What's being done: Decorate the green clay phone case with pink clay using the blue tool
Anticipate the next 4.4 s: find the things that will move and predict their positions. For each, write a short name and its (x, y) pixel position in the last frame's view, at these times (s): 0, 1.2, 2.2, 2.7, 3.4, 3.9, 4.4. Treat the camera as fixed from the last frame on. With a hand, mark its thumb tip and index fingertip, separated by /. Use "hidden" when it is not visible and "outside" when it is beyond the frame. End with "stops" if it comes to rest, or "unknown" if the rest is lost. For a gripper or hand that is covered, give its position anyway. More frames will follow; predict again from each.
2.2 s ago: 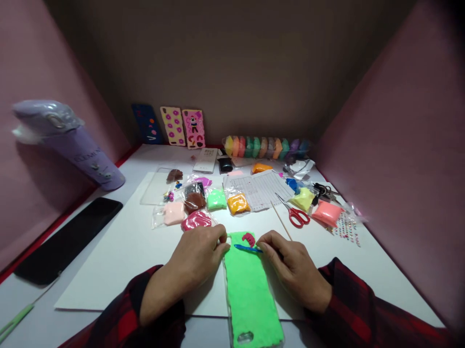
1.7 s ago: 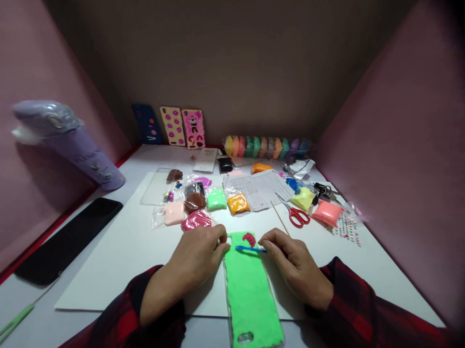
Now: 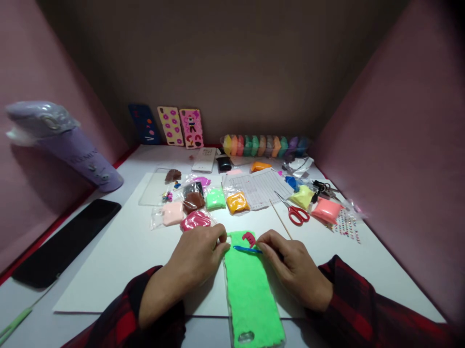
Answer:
blue sculpting tool: (262, 252) (266, 249) (273, 234) (276, 225) (284, 221) (283, 229) (283, 238)
left hand: (225, 242)/(223, 247) (225, 242)/(222, 247) (222, 230)/(225, 236) (224, 234)/(225, 235) (224, 231)/(228, 230) (228, 235)/(232, 240) (262, 280)/(260, 294)
right hand: (261, 242)/(258, 252) (266, 239)/(261, 249) (271, 231)/(271, 236) (275, 226)/(276, 232) (277, 228)/(274, 214) (277, 230)/(269, 225) (274, 236)/(272, 236)

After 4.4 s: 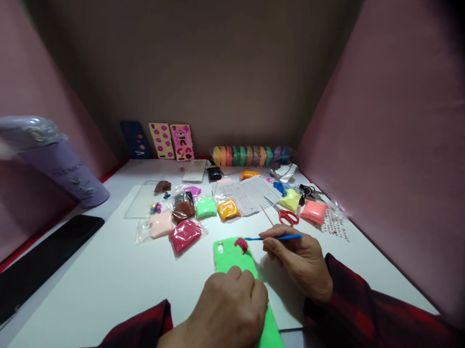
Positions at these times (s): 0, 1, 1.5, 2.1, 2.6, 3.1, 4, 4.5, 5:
blue sculpting tool: (272, 238) (273, 256) (270, 255) (273, 255) (272, 255) (272, 255) (275, 251) (274, 247) (277, 239)
left hand: (256, 287)/(255, 304) (255, 269)/(250, 265) (256, 268)/(250, 266) (255, 268)/(249, 266) (254, 268)/(249, 264) (253, 267)/(249, 262) (255, 270)/(250, 259) (255, 268)/(250, 262) (247, 261)/(252, 259)
right hand: (264, 237)/(262, 238) (260, 251)/(267, 260) (259, 253)/(263, 260) (260, 253)/(265, 260) (260, 252)/(264, 260) (260, 252)/(264, 260) (262, 248)/(268, 256) (264, 244)/(267, 254) (269, 235)/(268, 246)

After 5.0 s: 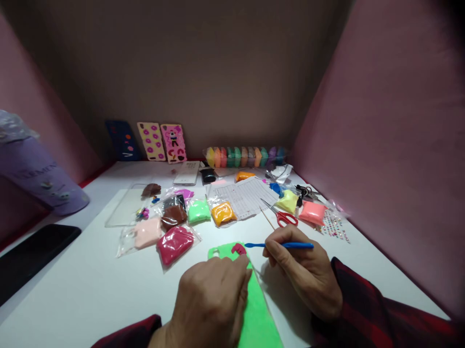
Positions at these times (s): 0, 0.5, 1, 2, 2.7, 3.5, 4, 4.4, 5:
green clay phone case: (243, 298) (243, 298) (243, 298) (235, 300) (233, 300) (230, 297) (241, 295) (239, 287) (236, 277)
blue sculpting tool: (278, 246) (278, 249) (274, 252) (272, 248) (274, 243) (269, 256) (280, 239) (274, 210) (261, 240)
left hand: (246, 274)/(251, 270) (210, 235)/(215, 238) (209, 249)/(208, 253) (215, 244)/(220, 251) (201, 244)/(202, 251) (213, 245)/(213, 253) (230, 244)/(217, 254) (224, 236)/(219, 251) (217, 232)/(219, 245)
right hand: (269, 242)/(268, 254) (270, 238)/(275, 261) (266, 241)/(271, 265) (263, 238)/(265, 258) (264, 241)/(258, 249) (255, 256)/(252, 263) (266, 233)/(261, 235) (273, 194)/(256, 208) (248, 236)/(249, 246)

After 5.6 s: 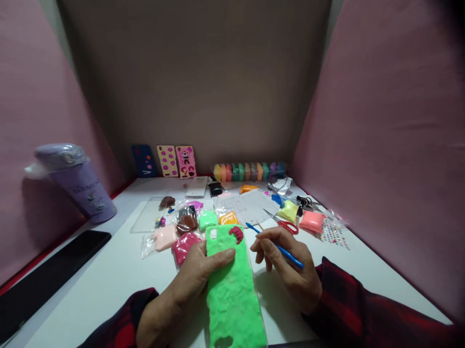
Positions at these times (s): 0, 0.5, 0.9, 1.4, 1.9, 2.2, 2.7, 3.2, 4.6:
blue sculpting tool: (273, 245) (273, 278) (272, 274) (271, 275) (271, 276) (268, 276) (272, 276) stops
right hand: (263, 244)/(257, 245) (258, 278)/(254, 281) (258, 277)/(255, 282) (257, 275)/(253, 282) (255, 277)/(252, 282) (255, 279)/(251, 283) (257, 276)/(254, 280) stops

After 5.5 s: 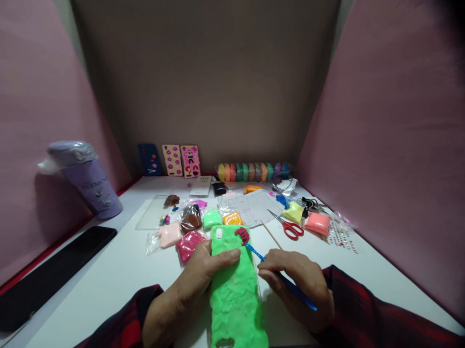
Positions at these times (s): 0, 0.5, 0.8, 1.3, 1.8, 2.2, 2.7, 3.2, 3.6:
right hand: (264, 272)/(260, 277) (264, 273)/(259, 276) (263, 274)/(259, 279) (261, 275)/(258, 281) (261, 276)/(259, 282) (260, 276)/(258, 282) (260, 276)/(258, 283) (262, 280)/(258, 286) (262, 276)/(260, 281)

